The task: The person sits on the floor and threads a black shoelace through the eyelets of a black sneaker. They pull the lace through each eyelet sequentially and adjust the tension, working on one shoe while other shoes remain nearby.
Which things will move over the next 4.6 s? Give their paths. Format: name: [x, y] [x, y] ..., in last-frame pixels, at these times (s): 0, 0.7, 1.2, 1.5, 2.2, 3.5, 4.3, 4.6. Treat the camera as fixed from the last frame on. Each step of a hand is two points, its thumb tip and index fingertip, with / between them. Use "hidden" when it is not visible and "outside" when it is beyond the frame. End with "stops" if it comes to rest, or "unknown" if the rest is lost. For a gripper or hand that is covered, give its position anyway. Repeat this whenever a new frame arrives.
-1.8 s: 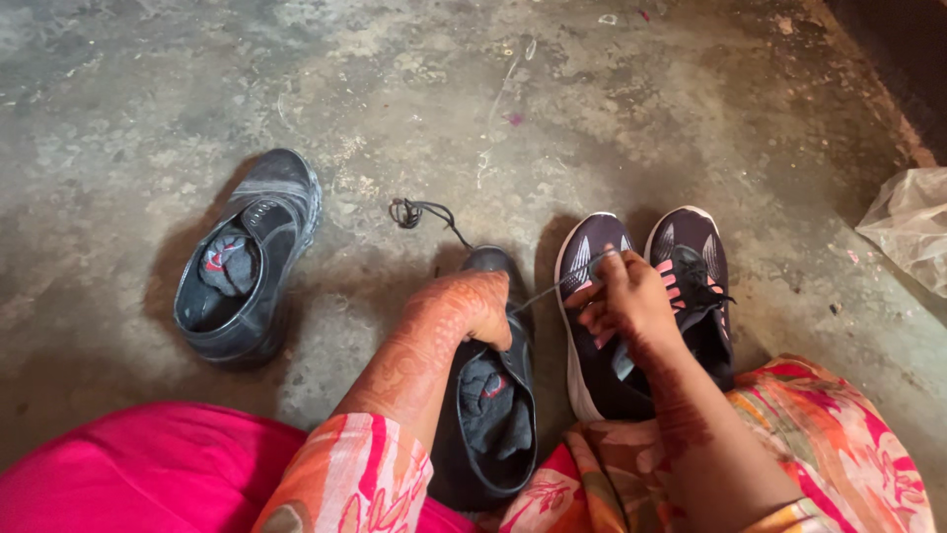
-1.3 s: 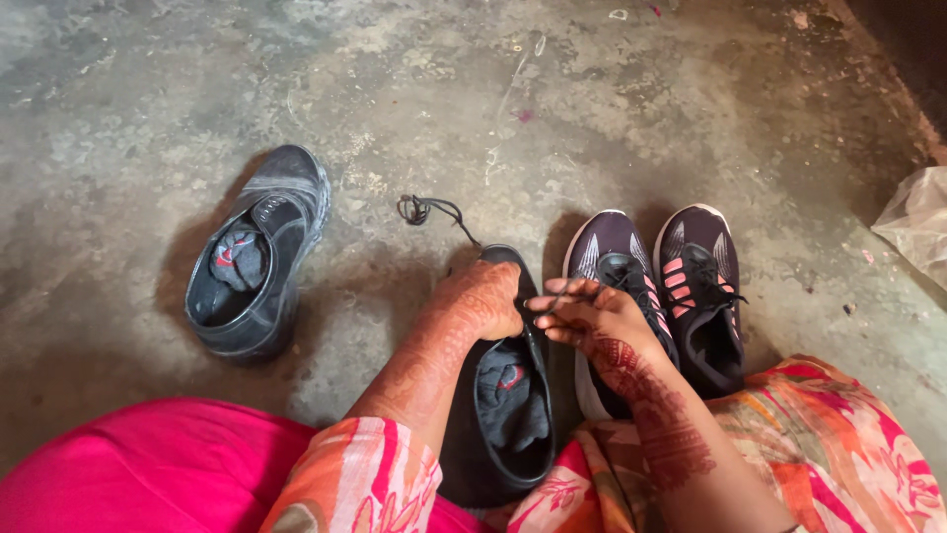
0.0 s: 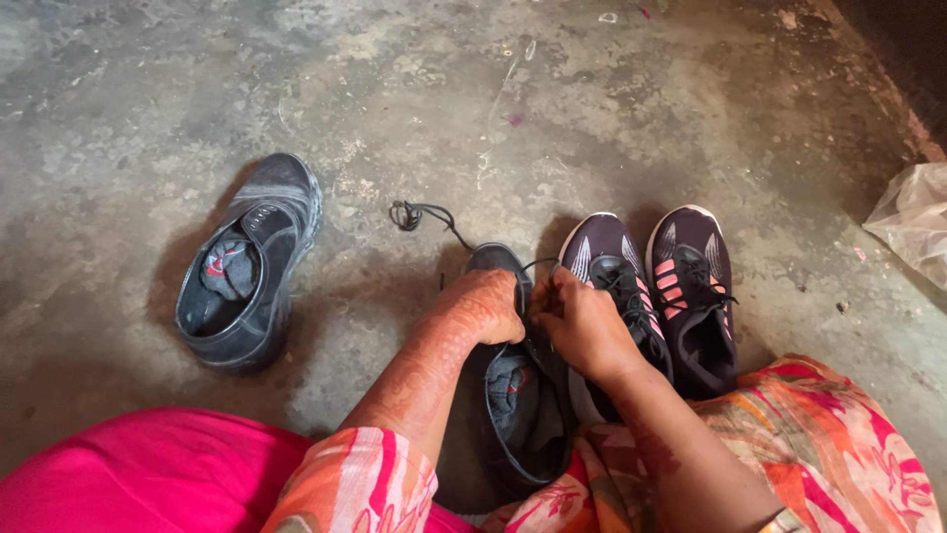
black shoelace: [530, 269] [523, 267] [519, 263] [527, 282] [528, 286] [524, 284] [522, 290] [515, 293]
left hand: [513, 334]/[501, 310] [510, 324]/[498, 314] [508, 323]/[494, 318] [508, 321]/[502, 300] [515, 309]/[507, 291] [514, 312]/[506, 310] [517, 295]/[505, 295] [524, 280]/[519, 290]
right hand: [544, 315]/[542, 298] [545, 304]/[541, 290] [528, 316]/[535, 291] [524, 314]/[534, 288] [529, 314]/[544, 299] [539, 322]/[540, 277] [524, 330]/[526, 292] [521, 311]/[535, 302]

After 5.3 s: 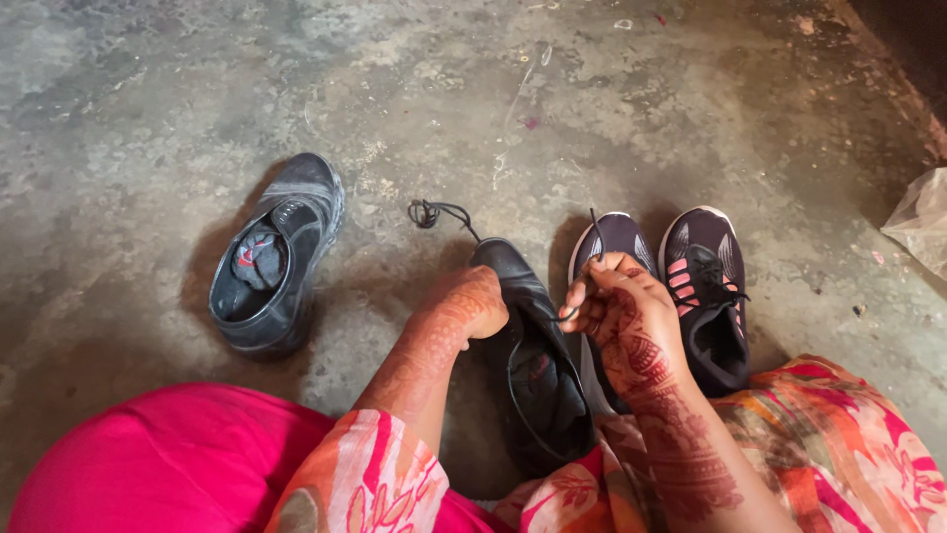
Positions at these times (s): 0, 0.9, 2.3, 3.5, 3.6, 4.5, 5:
black shoelace: [550, 315] [540, 290] [529, 273] [524, 279] [524, 279] [523, 291] [523, 293]
left hand: [494, 307]/[483, 314] [518, 285]/[510, 297] [516, 237]/[523, 230] [496, 308]/[486, 302] [503, 305]/[492, 302] [522, 310]/[507, 318] [516, 307]/[506, 313]
right hand: [607, 267]/[600, 275] [598, 260]/[593, 265] [520, 318]/[521, 315] [531, 304]/[542, 300] [533, 314]/[540, 309] [533, 331]/[538, 317] [532, 328]/[535, 319]

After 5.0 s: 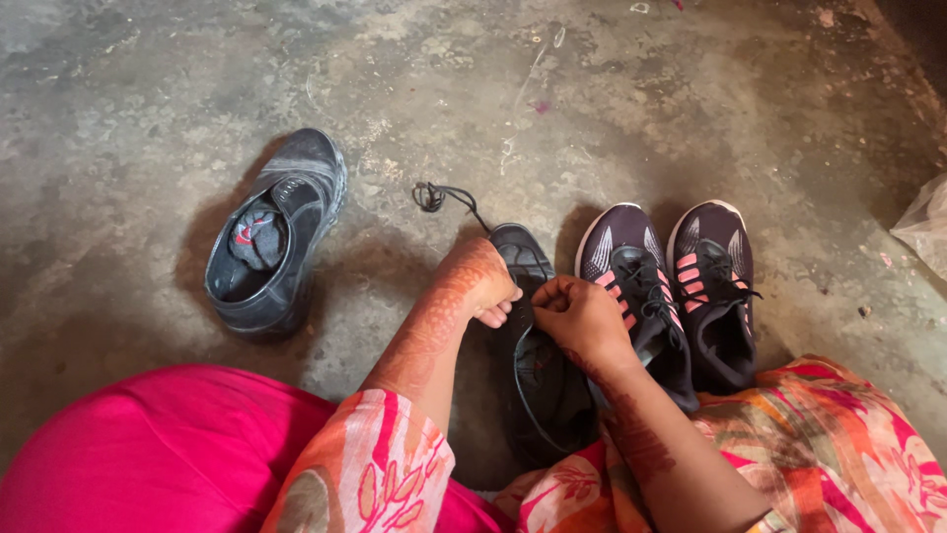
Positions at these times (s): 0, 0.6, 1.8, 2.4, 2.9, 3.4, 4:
black shoelace: [530, 278] [531, 280] [531, 277] [541, 296] [559, 284] [563, 272] [565, 267]
left hand: [521, 293]/[511, 299] [525, 296]/[510, 304] [521, 296]/[512, 300] [513, 280]/[506, 283] [522, 294]/[524, 288] [552, 300]/[552, 287] [561, 271]/[549, 273]
right hand: [537, 314]/[541, 305] [537, 312]/[541, 304] [536, 311]/[540, 301] [619, 293]/[605, 293] [685, 248]/[665, 253] [676, 219]/[658, 212] [580, 358]/[601, 347]

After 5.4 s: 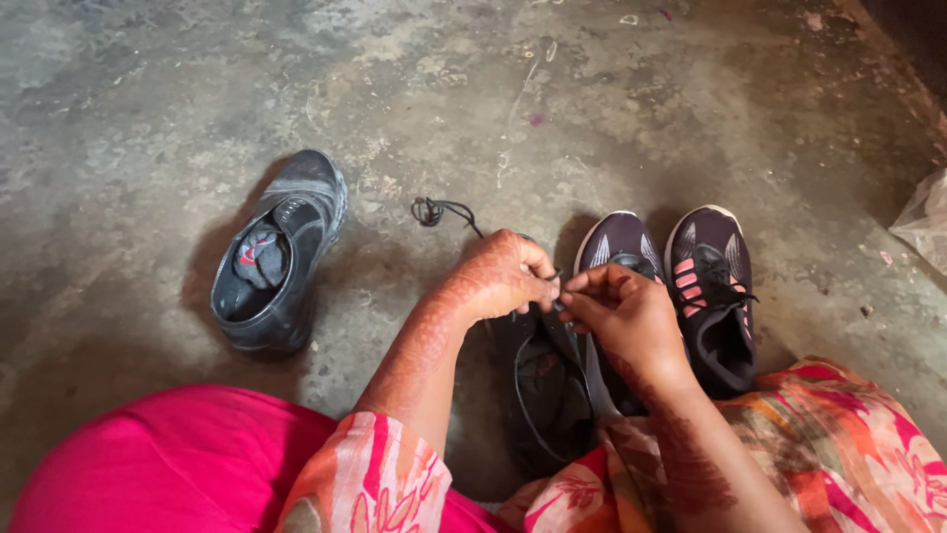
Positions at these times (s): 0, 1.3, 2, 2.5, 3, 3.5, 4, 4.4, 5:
black shoelace: [558, 289] [557, 306] [555, 307] [551, 306] [551, 308] [552, 306] [554, 303] [554, 306] [563, 307]
left hand: [554, 294]/[551, 296] [540, 319]/[532, 313] [541, 322]/[531, 311] [539, 310]/[528, 298] [535, 318]/[519, 304] [549, 314]/[523, 299] [557, 318]/[532, 307] [542, 316]/[530, 313] [544, 306]/[521, 323]
right hand: [566, 294]/[568, 289] [572, 321]/[568, 311] [571, 321]/[567, 312] [558, 322]/[558, 307] [565, 322]/[556, 313] [563, 320]/[552, 318] [566, 319]/[557, 310] [563, 314]/[560, 313] [611, 276]/[606, 284]

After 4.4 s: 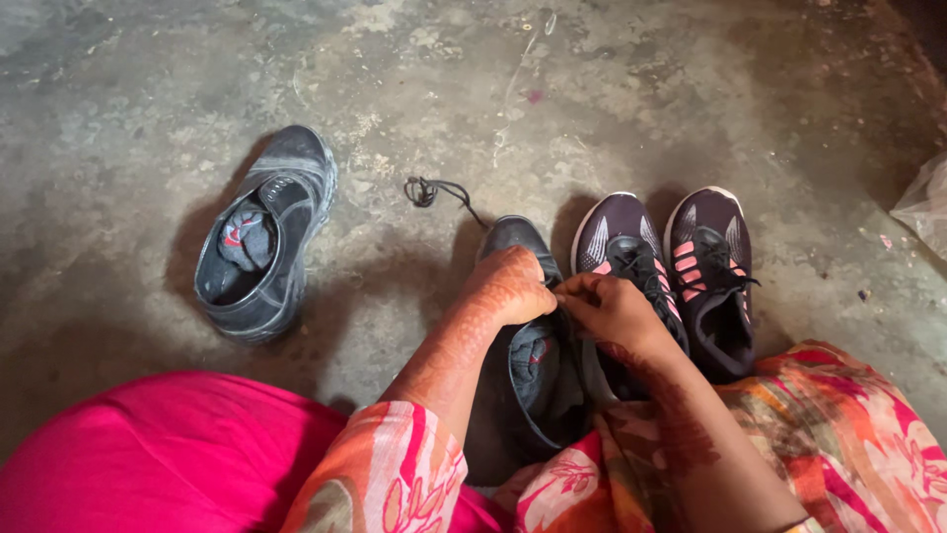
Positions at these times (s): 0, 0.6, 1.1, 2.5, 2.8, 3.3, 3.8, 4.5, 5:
black shoelace: [555, 289] [564, 290] [584, 245] [576, 266] [571, 264] [560, 266] [566, 259] [562, 264] [561, 265]
left hand: [544, 299]/[530, 296] [545, 289]/[522, 306] [566, 253]/[546, 256] [591, 244]/[586, 254] [577, 234]/[574, 235] [532, 279]/[532, 269] [534, 285]/[535, 277] stops
right hand: [564, 297]/[560, 297] [614, 259]/[608, 267] [684, 226]/[669, 230] [562, 281]/[558, 277] [560, 282]/[554, 278] [575, 271]/[569, 272] [581, 261]/[574, 263] [582, 269]/[588, 246] [586, 264]/[594, 239]

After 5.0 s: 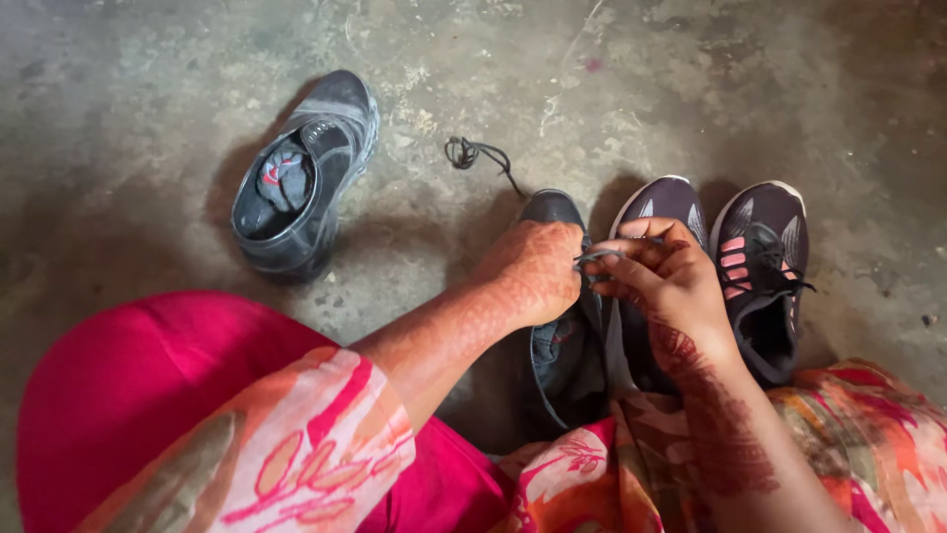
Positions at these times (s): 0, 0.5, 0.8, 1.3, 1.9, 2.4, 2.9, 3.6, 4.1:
black sneaker: [562, 318] [558, 331] [555, 334] [555, 334] [548, 332] [548, 332] [549, 331] [560, 342] [552, 336]
black shoelace: [589, 256] [599, 249] [582, 236] [582, 257] [576, 240] [568, 233] [572, 236] [596, 243] [588, 235]
left hand: [563, 273]/[567, 263] [570, 260]/[560, 253] [571, 255]/[568, 248] [579, 241]/[587, 239] [542, 276]/[545, 274] [539, 273]/[544, 269] [553, 262]/[547, 263] [581, 246]/[574, 242] [529, 278]/[528, 280]
right hand: [616, 257]/[628, 232] [681, 242]/[679, 232] [615, 283]/[608, 242] [577, 290]/[576, 282] [606, 268]/[601, 263] [614, 263]/[606, 238] [605, 277]/[624, 231] [613, 271]/[606, 256] [635, 264]/[629, 255]

